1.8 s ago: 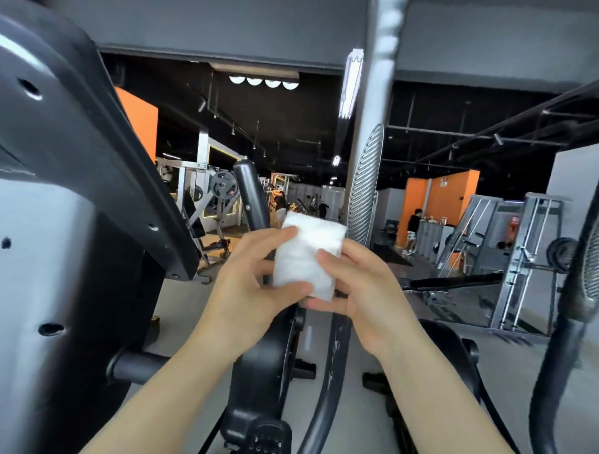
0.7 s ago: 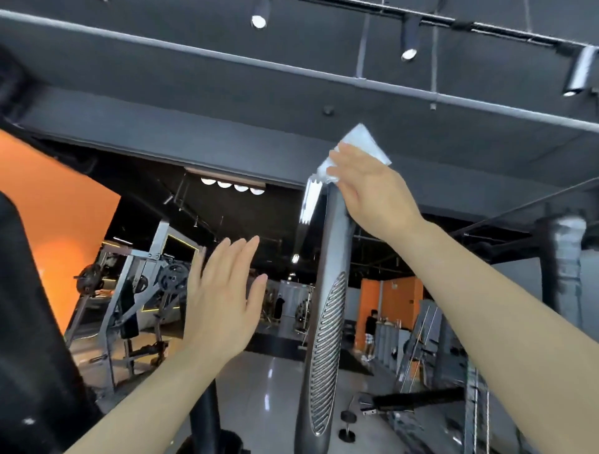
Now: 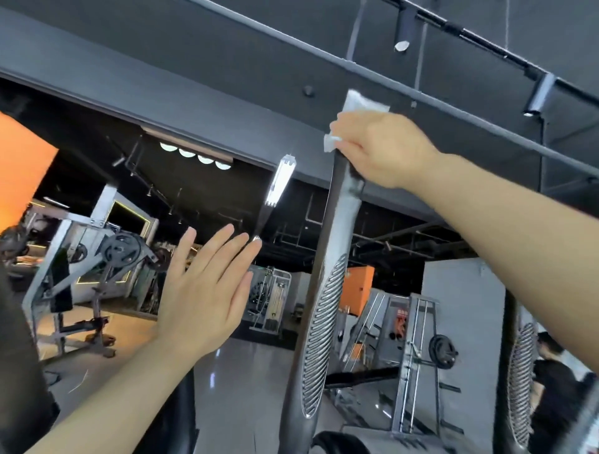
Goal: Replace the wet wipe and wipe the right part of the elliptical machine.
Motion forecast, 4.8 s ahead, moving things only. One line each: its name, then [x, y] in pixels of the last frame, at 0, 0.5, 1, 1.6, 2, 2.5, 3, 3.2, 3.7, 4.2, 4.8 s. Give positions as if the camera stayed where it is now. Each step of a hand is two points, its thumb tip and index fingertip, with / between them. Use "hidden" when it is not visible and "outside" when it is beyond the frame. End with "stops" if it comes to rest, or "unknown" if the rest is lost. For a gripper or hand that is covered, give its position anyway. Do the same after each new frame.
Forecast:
white wet wipe: [355, 114] [298, 324] [293, 381] [351, 238] [386, 278] [352, 183] [369, 151] [386, 135] [352, 202] [332, 276] [329, 313]
left hand: [244, 267]/[250, 239] [230, 298]/[233, 273] [223, 402]/[224, 359] [316, 259]/[311, 226] [335, 267]/[324, 236] [334, 225]/[336, 204] [353, 221]/[352, 195] [347, 210]/[342, 184] [322, 236]/[320, 207] [300, 284]/[297, 258] [312, 335]/[304, 318]
right hand: [338, 134]/[345, 141] [300, 352]/[307, 367] [306, 417]/[291, 413] [350, 263]/[334, 245] [389, 298]/[371, 268] [339, 205]/[319, 216] [376, 170]/[360, 154] [394, 155]/[382, 136] [358, 223]/[342, 201] [333, 303]/[315, 277] [329, 346]/[313, 316]

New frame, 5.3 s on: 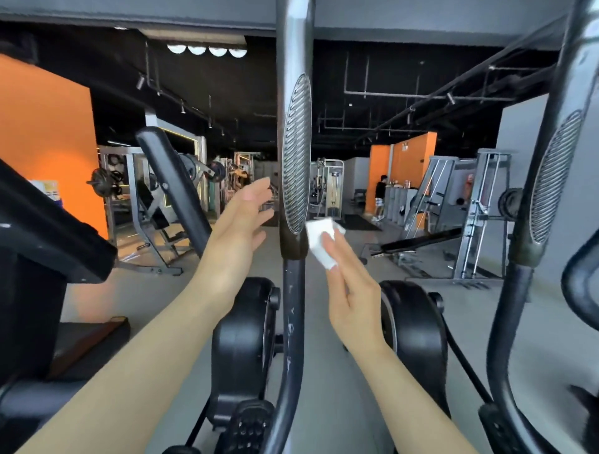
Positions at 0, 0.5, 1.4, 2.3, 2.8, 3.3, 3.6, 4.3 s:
white wet wipe: [323, 239] [302, 235] outside [312, 102] [303, 95] [307, 282] [305, 346] outside
left hand: [249, 185]/[272, 173] [285, 102]/[275, 93] [290, 6]/[289, 7] unknown
right hand: [333, 262]/[326, 233] [311, 251]/[299, 227] outside [319, 132]/[313, 99] [312, 127]/[298, 97] [328, 290]/[315, 268] [319, 349]/[294, 342] outside

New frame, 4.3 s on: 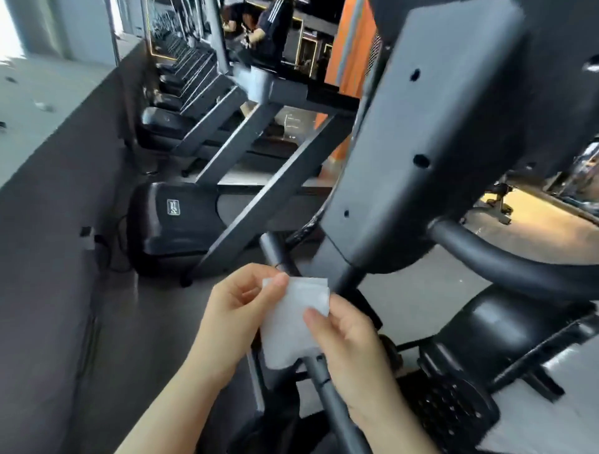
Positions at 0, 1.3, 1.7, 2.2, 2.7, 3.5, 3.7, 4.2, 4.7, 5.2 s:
white wet wipe: [294, 318] [250, 146] [314, 97] outside [411, 89] [429, 88] [413, 114] [433, 77] [378, 152] [409, 126]
left hand: [287, 284]/[290, 290] [255, 129]/[256, 136] [325, 90]/[312, 85] [380, 59]/[402, 42] [382, 58]/[402, 40] [389, 68]/[408, 57] [389, 67]/[409, 57] [390, 68]/[409, 59] stops
right hand: [305, 311]/[287, 293] [261, 145]/[254, 142] [319, 86]/[321, 84] [405, 19]/outside [393, 100]/[419, 87] [413, 116]/[427, 83] [394, 139]/[408, 113] [422, 98]/[421, 100] [371, 159]/[369, 165] [399, 142]/[408, 126]

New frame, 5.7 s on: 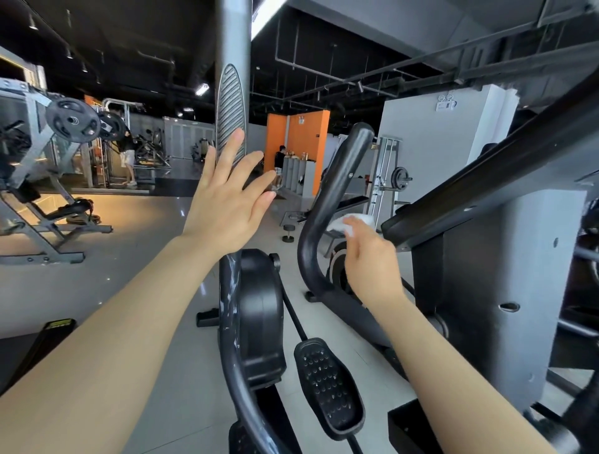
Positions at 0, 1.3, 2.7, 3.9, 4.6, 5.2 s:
white wet wipe: [350, 225] [348, 326] [347, 366] [469, 344] [450, 331] [337, 301]
left hand: [268, 189]/[265, 171] [318, 294]/[326, 274] [340, 312]/[352, 294] [394, 320]/[394, 309] [348, 305]/[361, 297] [294, 301]/[310, 300]
right hand: [352, 237]/[336, 224] [372, 358]/[360, 357] [364, 384]/[367, 345] [478, 355]/[459, 339] [445, 356]/[445, 317] [344, 321]/[324, 291]

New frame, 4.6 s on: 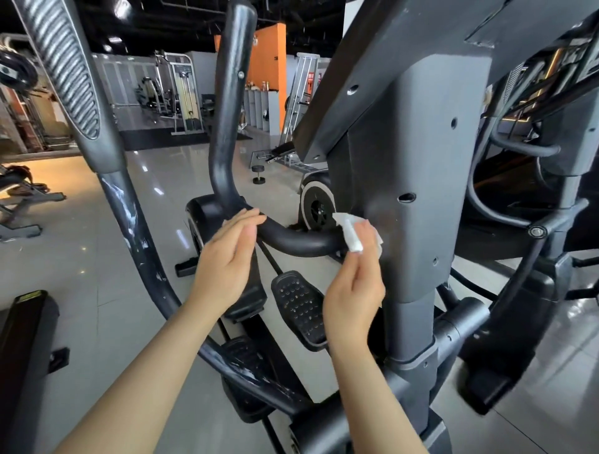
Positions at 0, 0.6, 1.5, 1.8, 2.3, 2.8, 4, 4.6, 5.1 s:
white wet wipe: [357, 232] [254, 223] [227, 219] [151, 206] outside outside outside outside [119, 178]
left hand: [254, 222]/[271, 213] [188, 226]/[214, 223] [211, 199]/[199, 198] [132, 147]/[95, 176] outside outside outside outside outside
right hand: [353, 256]/[350, 220] [262, 240]/[241, 215] [239, 164]/[206, 196] [134, 184]/[121, 177] outside outside outside/[35, 11] outside [130, 192]/[108, 180]

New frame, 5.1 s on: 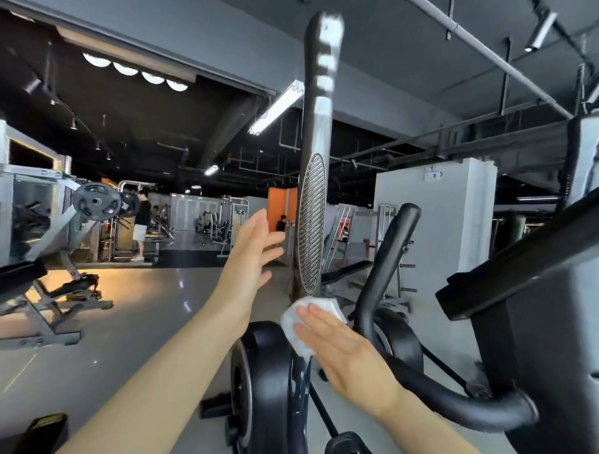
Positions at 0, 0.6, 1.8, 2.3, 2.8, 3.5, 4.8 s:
white wet wipe: [309, 322] [315, 317] [368, 11] [331, 98] [339, 77] [318, 282] [318, 302]
left hand: [263, 212]/[270, 203] [294, 212]/[306, 210] [328, 139]/[308, 146] unknown
right hand: [320, 337]/[296, 322] [323, 340]/[315, 304] [366, 35]/[353, 15] [341, 118]/[327, 105] [347, 99]/[329, 85] [321, 309]/[317, 278] [333, 319]/[318, 301]

